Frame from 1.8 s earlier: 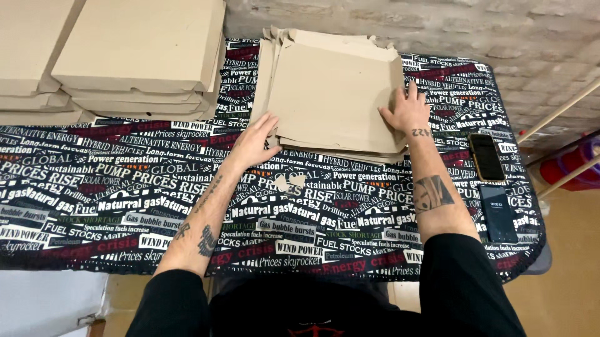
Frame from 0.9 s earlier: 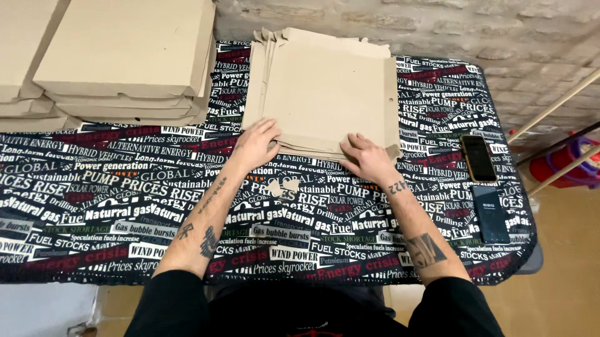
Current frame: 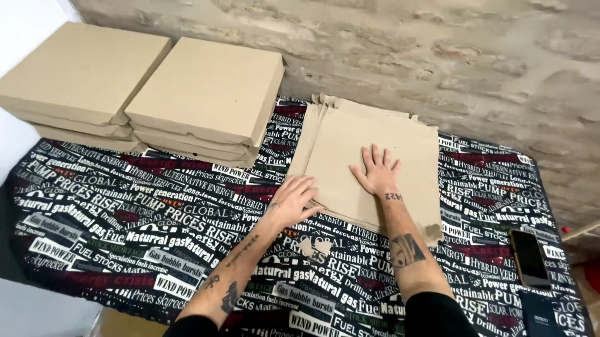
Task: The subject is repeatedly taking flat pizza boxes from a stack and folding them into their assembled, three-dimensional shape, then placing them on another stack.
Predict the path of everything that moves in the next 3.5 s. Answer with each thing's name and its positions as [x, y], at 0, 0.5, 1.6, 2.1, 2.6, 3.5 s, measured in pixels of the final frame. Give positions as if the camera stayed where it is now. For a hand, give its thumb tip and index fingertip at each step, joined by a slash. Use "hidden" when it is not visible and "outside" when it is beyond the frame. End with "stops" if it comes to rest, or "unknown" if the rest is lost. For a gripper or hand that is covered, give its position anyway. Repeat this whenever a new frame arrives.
cardboard pizza box lid: [208, 89] [210, 92] [329, 300] [174, 196] [146, 226] [167, 239]
cardboard pizza box base: hidden hidden hidden [349, 320] [340, 319] [404, 189]
left hand: [320, 206]/[314, 187] [247, 161]/[253, 126] outside [49, 325]/[60, 290] [78, 310]/[88, 290] [81, 311]/[86, 304]
right hand: [353, 169]/[364, 152] [350, 185]/[353, 168] outside outside outside [446, 264]/[452, 246]

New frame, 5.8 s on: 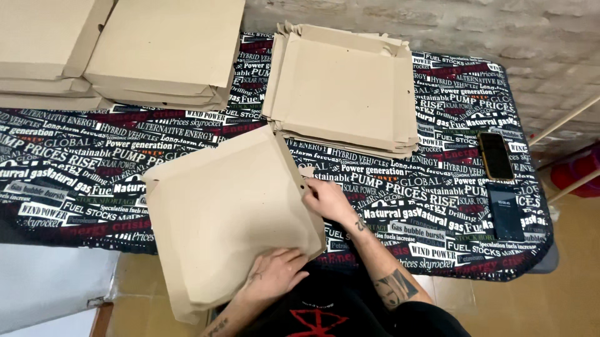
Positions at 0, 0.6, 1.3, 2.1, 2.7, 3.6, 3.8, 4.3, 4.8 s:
cardboard pizza box lid: [234, 220] [339, 195] [354, 194] [373, 157] [371, 156] [339, 76] [347, 53] stops
cardboard pizza box lid: [169, 39] [169, 39] [169, 39] [169, 39] [169, 39] [169, 39] [169, 39] [164, 52] [312, 152]
left hand: [303, 272]/[302, 260] [280, 253]/[275, 235] [282, 263]/[282, 260] [282, 214]/[287, 214] [284, 204]/[291, 204] [301, 140]/[295, 117] [256, 109]/[246, 82] [204, 96]/[212, 84] [282, 217]/[286, 217]
right hand: [307, 192]/[306, 193] [419, 213]/[415, 216] [407, 225]/[411, 206] [425, 204]/[421, 185] [400, 221]/[403, 190] [401, 152]/[403, 139] [395, 180]/[402, 160] [387, 212]/[393, 194] [404, 208]/[405, 190]

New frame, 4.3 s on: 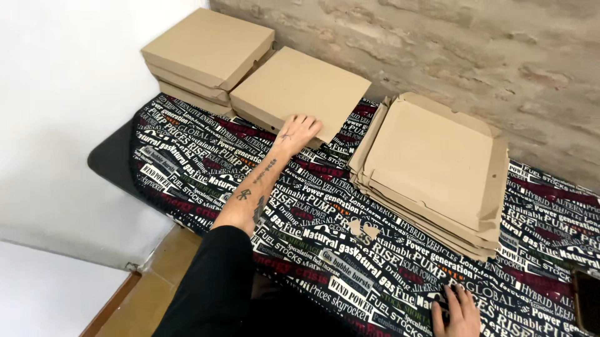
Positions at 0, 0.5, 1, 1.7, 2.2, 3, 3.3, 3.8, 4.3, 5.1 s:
cardboard pizza box lid: [300, 92] [405, 208] [412, 304] [281, 169] [232, 168] [239, 177] stops
cardboard pizza box base: hidden hidden hidden [414, 280] [397, 285] [400, 287] [400, 286] [394, 284] [399, 281] [405, 274]
left hand: [306, 131]/[317, 124] [345, 256]/[350, 257] [317, 319]/[349, 296] [247, 240]/[248, 237] [205, 233]/[198, 224] [347, 229]/[351, 220] [346, 231]/[346, 214] [349, 221]/[344, 209] [344, 210]/[340, 186] [296, 323]/[304, 321]
right hand: [436, 302]/[448, 286] [458, 304]/[465, 286] outside/[452, 325] [475, 305]/[488, 288] [455, 293]/[460, 280] [456, 258]/[452, 251] [457, 255]/[449, 245] [463, 260]/[456, 247] [466, 263]/[471, 253] outside

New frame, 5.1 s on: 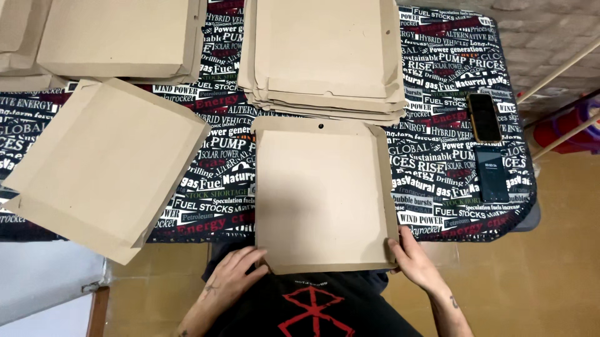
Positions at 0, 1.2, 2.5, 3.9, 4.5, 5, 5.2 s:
cardboard pizza box lid: [108, 168] [108, 168] [248, 165] [314, 91] [310, 38] [323, 36] [323, 36]
cardboard pizza box base: [323, 195] [331, 48] [325, 24] [325, 24] hidden hidden hidden
left hand: [258, 275]/[264, 270] [254, 100]/[245, 97] [289, 231]/[300, 226] [262, 110]/[268, 100] [266, 105]/[258, 83] outside outside
right hand: [391, 242]/[390, 242] [402, 98]/[413, 79] [350, 191]/[340, 167] [403, 128]/[402, 104] [381, 103]/[386, 79] [381, 164]/[387, 145] [380, 165]/[386, 148]

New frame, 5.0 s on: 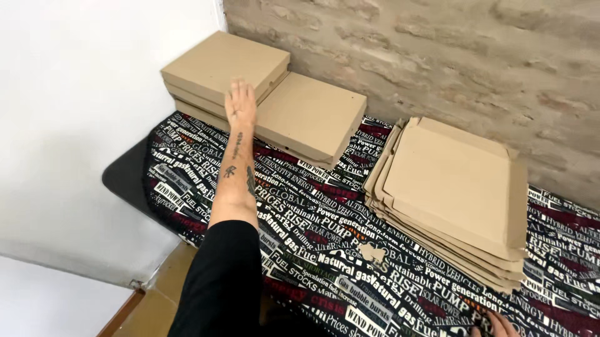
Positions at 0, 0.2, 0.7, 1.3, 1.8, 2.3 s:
cardboard pizza box lid: [225, 66] [225, 71] [276, 95] [425, 297] [426, 291] [434, 300]
left hand: [246, 103]/[250, 89] [241, 109]/[244, 95] [260, 160]/[258, 132] outside/[350, 318] [355, 324]/[362, 301] [354, 328]/[353, 295]
right hand: [476, 326]/[489, 310] [476, 327]/[488, 312] [489, 333]/[502, 322] outside outside outside/[486, 336]

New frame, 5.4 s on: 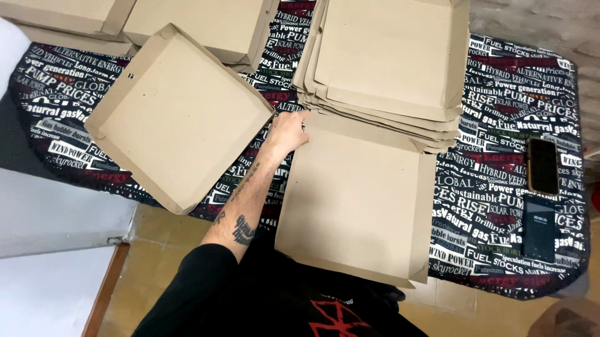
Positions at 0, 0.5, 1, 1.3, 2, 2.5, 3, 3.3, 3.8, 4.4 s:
cardboard pizza box lid: [178, 118] [178, 118] [178, 118] [178, 118] [178, 118] [178, 118] [178, 131] [231, 167] [317, 187] [369, 206]
cardboard pizza box base: [356, 197] [356, 196] [354, 198] [354, 201] [347, 199] [359, 195] [406, 57] [395, 49] stops
left hand: [306, 135]/[309, 121] [306, 162]/[307, 146] [273, 258]/[281, 255] [273, 260]/[281, 257] [271, 236]/[265, 245] [258, 231]/[251, 218] [223, 202]/[227, 194] [283, 226]/[285, 218] [310, 253]/[311, 228] [280, 254]/[288, 250]

